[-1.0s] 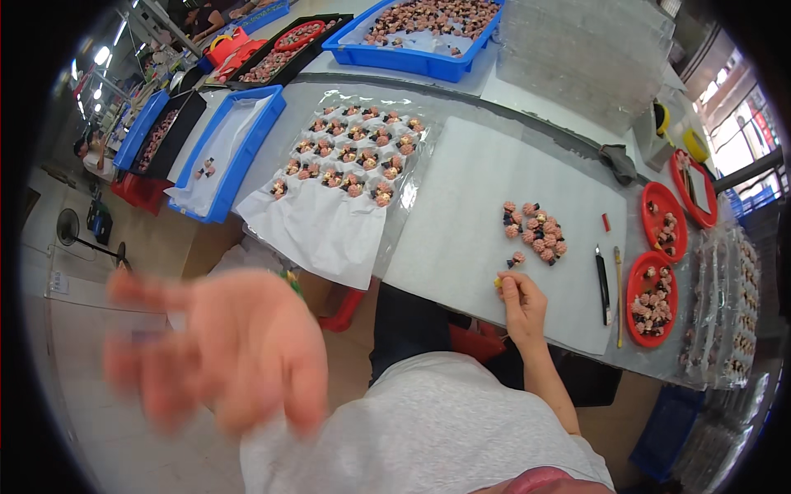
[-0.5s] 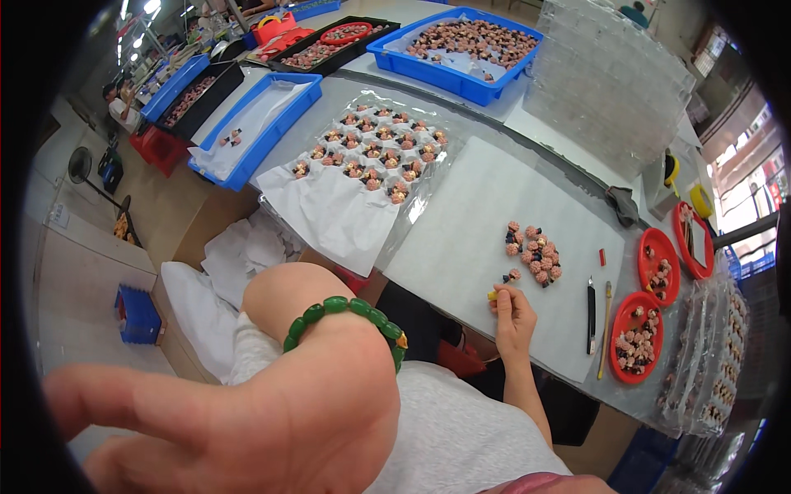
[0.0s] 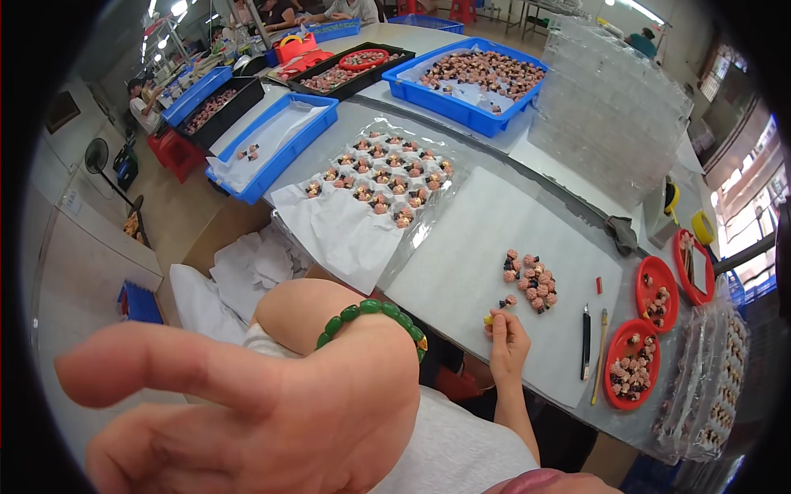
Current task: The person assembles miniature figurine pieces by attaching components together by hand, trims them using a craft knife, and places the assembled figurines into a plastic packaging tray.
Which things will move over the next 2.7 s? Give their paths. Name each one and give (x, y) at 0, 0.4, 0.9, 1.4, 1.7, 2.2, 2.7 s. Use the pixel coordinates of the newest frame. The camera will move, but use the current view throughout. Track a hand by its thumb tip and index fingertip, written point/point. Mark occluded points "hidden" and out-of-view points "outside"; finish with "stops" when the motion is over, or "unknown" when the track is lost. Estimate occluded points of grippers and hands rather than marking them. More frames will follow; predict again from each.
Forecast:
left hand: outside outside outside outside outside outside (196, 424)/(161, 427)

